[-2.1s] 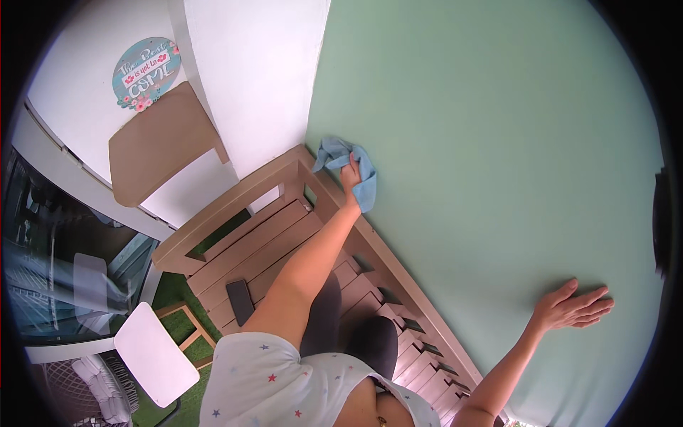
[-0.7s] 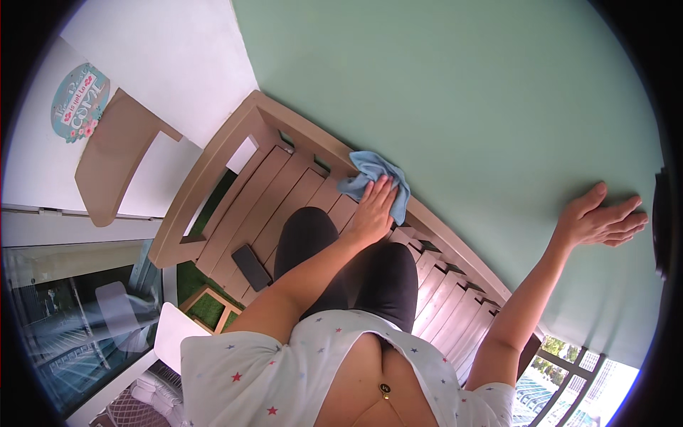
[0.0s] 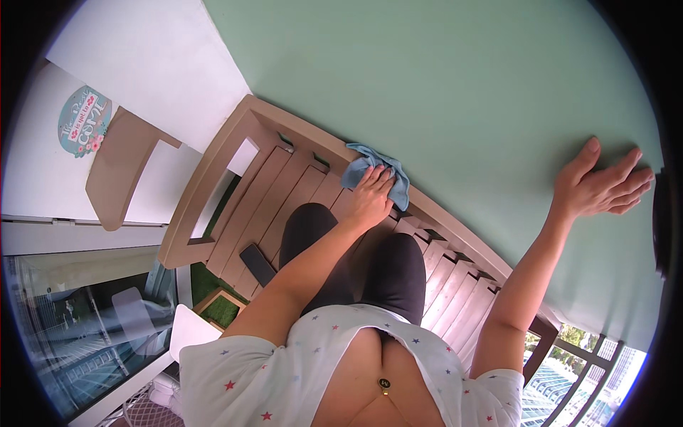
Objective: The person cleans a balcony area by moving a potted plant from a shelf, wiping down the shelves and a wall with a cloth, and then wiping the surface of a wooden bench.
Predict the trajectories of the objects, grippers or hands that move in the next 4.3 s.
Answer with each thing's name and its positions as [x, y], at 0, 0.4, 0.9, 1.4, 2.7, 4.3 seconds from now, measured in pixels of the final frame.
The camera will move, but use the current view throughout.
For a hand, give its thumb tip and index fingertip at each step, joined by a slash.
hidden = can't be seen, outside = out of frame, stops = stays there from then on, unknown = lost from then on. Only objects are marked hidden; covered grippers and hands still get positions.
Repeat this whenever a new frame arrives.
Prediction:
blue cleaning cloth: [377, 174] [303, 133] [386, 183] [411, 204] [494, 259] [550, 309]
left hand: [382, 191]/[389, 175] [319, 137]/[321, 125] [396, 186]/[405, 177] [424, 216]/[437, 203] [388, 187]/[393, 167] [397, 194]/[386, 165]
right hand: [591, 134]/[635, 145] [589, 132]/[632, 139] [592, 138]/[632, 143] [579, 125]/[628, 134] [483, 268]/[491, 256] [539, 316]/[550, 308]

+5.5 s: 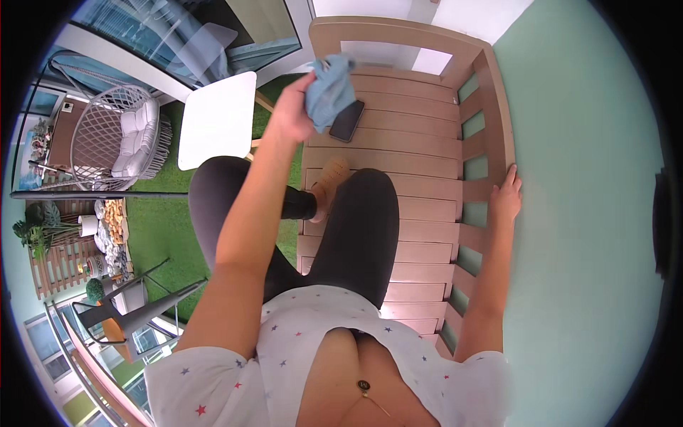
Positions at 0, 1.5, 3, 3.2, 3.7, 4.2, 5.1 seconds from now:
blue cleaning cloth: [330, 91] [400, 55] [436, 99] [396, 93] [431, 87] [433, 81] [368, 80]
left hand: [312, 72]/[336, 70] [420, 48]/[411, 35] [442, 110]/[449, 100] [397, 99]/[406, 92] [428, 88]/[433, 81] [430, 85]/[439, 76] [370, 77]/[372, 71]

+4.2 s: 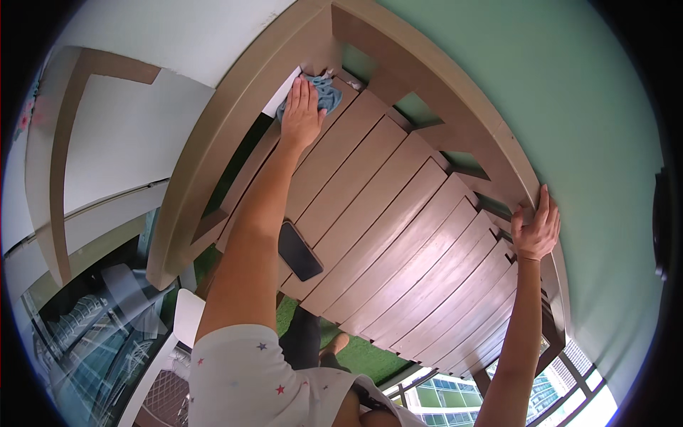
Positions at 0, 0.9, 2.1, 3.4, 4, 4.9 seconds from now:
blue cleaning cloth: [315, 97] [260, 181] [330, 166] [392, 132] [393, 127] [415, 164]
left hand: [318, 104]/[313, 84] [259, 178]/[250, 164] [344, 189]/[348, 167] [397, 147]/[397, 125] [400, 135]/[395, 114] [424, 173]/[436, 160]

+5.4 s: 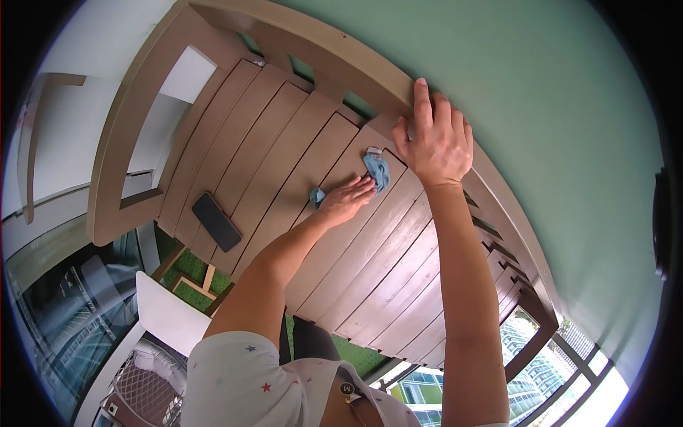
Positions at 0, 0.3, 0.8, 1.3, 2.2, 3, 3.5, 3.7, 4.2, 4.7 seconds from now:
blue cleaning cloth: [360, 179] [357, 137] [328, 241] [313, 223] [291, 90] [206, 149] [202, 255] [240, 192] [248, 191] [261, 243]
black smartphone: [216, 222] [216, 222] [216, 222] [211, 220] [170, 271] [154, 276] [153, 252] [165, 218] [184, 191] [177, 196]
left hand: [367, 202]/[375, 189] [359, 139]/[361, 120] [324, 240]/[318, 218] [240, 233]/[201, 214] [182, 286]/[168, 258] [159, 287]/[152, 263] [166, 268]/[149, 246] [180, 238]/[159, 208] [190, 211]/[181, 178] [193, 214]/[189, 192]
right hand: [412, 117]/[422, 81] [415, 116]/[426, 80] [424, 113]/[437, 78] [287, 237]/[306, 218] [282, 104]/[293, 83] [188, 165]/[192, 145] [209, 254]/[211, 241] [222, 192]/[224, 174] [238, 187]/[236, 168] [254, 248]/[241, 236]

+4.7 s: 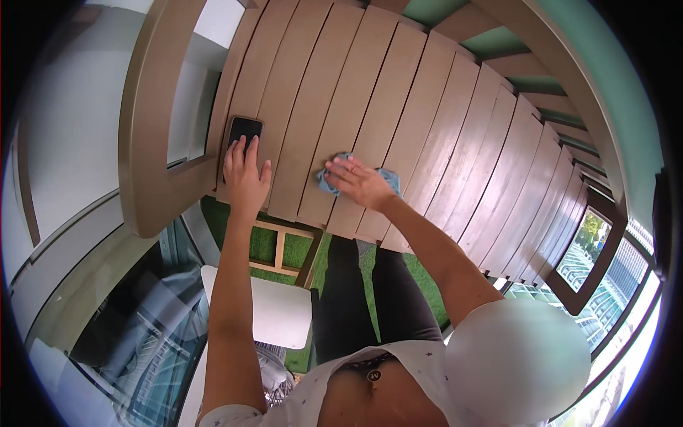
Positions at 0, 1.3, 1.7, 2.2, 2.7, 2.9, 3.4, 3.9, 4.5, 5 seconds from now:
blue cleaning cloth: [354, 177] [429, 65] [425, 164] [444, 161] [449, 112] [507, 97] [429, 203] [391, 224] [464, 210] [514, 96]
left hand: [266, 163]/[255, 136] [341, 153]/[310, 139] [336, 160]/[304, 148] unknown
right hand: [346, 185]/[328, 175] [415, 66]/[413, 49] [418, 177]/[410, 158] [433, 162]/[436, 140] [441, 108]/[446, 90] [502, 85]/[511, 75] [420, 215]/[411, 201] [376, 238]/[371, 224] [470, 224]/[488, 207] [497, 104]/[507, 89]

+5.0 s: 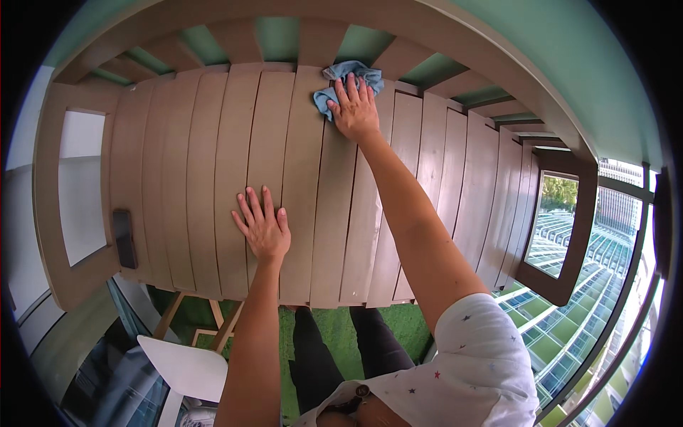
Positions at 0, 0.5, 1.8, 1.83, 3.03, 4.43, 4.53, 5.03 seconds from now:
blue cleaning cloth: [349, 86] [377, 190] [418, 172] [421, 158] [428, 243] [478, 320] [488, 305] [526, 263]
left hand: [280, 209]/[263, 187] [270, 217]/[254, 196] [264, 216]/[248, 196] [264, 216]/[248, 195] [258, 212]/[243, 192] [488, 313]/[485, 315] [496, 300]/[490, 302] [537, 259]/[530, 249]
right hand: [329, 107]/[338, 84] [343, 213]/[355, 178] [391, 190]/[408, 157] [394, 167]/[410, 136] [409, 248]/[424, 229] [487, 356]/[499, 333] [516, 347]/[519, 329] [622, 332]/[629, 328]

